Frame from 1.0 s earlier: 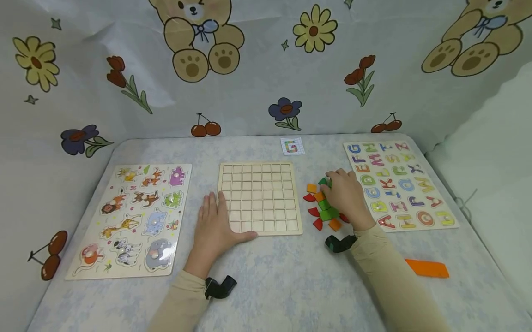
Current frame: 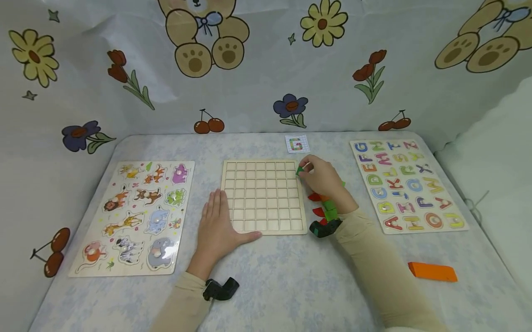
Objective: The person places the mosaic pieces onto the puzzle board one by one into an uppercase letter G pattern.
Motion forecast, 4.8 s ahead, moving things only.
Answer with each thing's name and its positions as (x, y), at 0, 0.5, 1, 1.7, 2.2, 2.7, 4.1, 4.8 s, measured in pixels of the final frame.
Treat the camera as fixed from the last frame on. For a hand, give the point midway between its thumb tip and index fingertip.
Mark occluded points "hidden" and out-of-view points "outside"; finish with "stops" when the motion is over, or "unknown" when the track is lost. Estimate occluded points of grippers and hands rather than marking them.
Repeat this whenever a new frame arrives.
dark green quarter-circle piece: (299, 171) (271, 171) stops
orange square piece: hidden hidden hidden hidden (316, 186) (309, 178) (259, 174) (261, 174)
right hand: (303, 170) (272, 173) (271, 176) (309, 174) (319, 188) (310, 178) (264, 178) (324, 174)

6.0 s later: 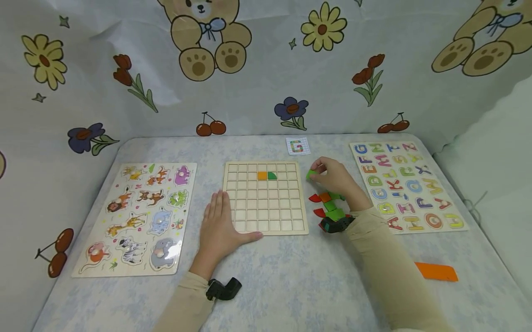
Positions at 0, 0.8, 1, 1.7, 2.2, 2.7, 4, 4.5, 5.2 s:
light green square piece: (312, 174) (253, 173) stops
dark green quarter-circle piece: (342, 195) (342, 195) (342, 195) (342, 195) (342, 194) (342, 193) (317, 174) (282, 167) (247, 168)
right hand: (315, 173) (255, 174) (253, 174) (267, 177) (324, 185) (344, 195) (316, 176) (280, 170) (246, 169)

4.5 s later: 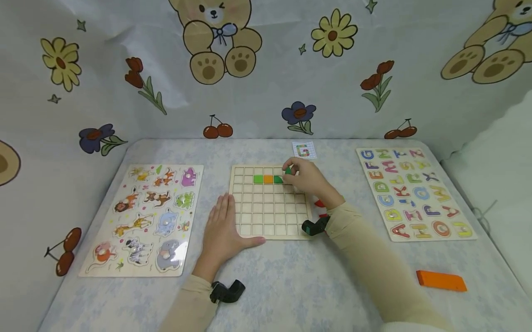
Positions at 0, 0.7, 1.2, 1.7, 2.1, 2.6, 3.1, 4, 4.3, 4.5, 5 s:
dark green quarter-circle piece: (289, 171) (254, 171) (249, 176) stops
light green square piece: (340, 200) (340, 200) (340, 200) (340, 200) (340, 200) (340, 199) (340, 199) (311, 179) (279, 176) (263, 179) (249, 183)
right hand: (287, 174) (253, 172) (249, 177) (250, 178) (253, 178) (302, 174) (342, 197) (314, 179) (283, 177) (267, 180) (251, 183)

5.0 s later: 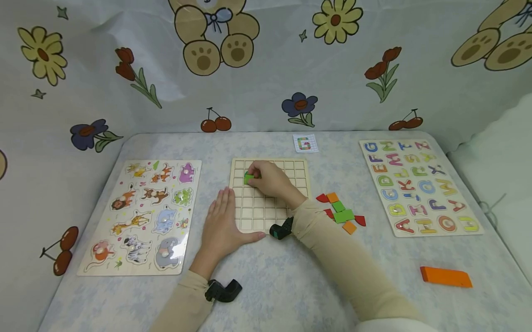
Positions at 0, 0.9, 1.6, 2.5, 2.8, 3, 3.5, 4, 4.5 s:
orange square piece: (332, 197) (332, 197) hidden (319, 184) (287, 182) (269, 184) (256, 185) (248, 189) (247, 191)
right hand: (251, 179) (252, 185) (322, 188) (323, 184) (291, 182) (273, 185) (258, 184) (250, 190) (252, 195)

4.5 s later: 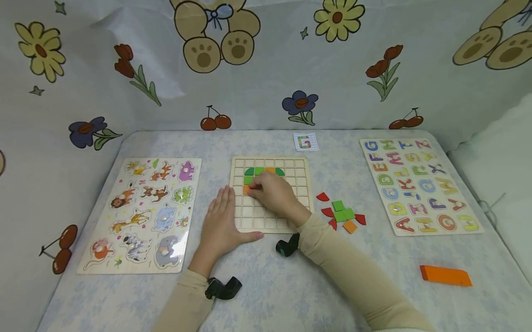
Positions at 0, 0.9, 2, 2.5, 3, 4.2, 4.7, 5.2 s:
light green square piece: (338, 206) hidden (315, 190) (262, 194) (248, 199) stops
red quarter-circle piece: (322, 196) (322, 196) (322, 196) (322, 196) (322, 196) (322, 196) (325, 194) (284, 194)
right hand: (252, 193) (330, 198) (318, 190) (266, 195) (251, 199) (320, 194) (327, 197) (287, 197)

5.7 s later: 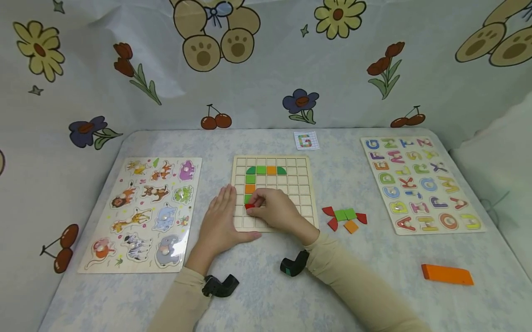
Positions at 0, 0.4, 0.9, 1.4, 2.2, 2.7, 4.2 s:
light green square piece: (341, 215) (341, 215) (341, 215) (341, 215) (341, 215) (341, 211) (262, 209)
right hand: (252, 210) (251, 212) (253, 214) (264, 212) (339, 214) (342, 213) (263, 213)

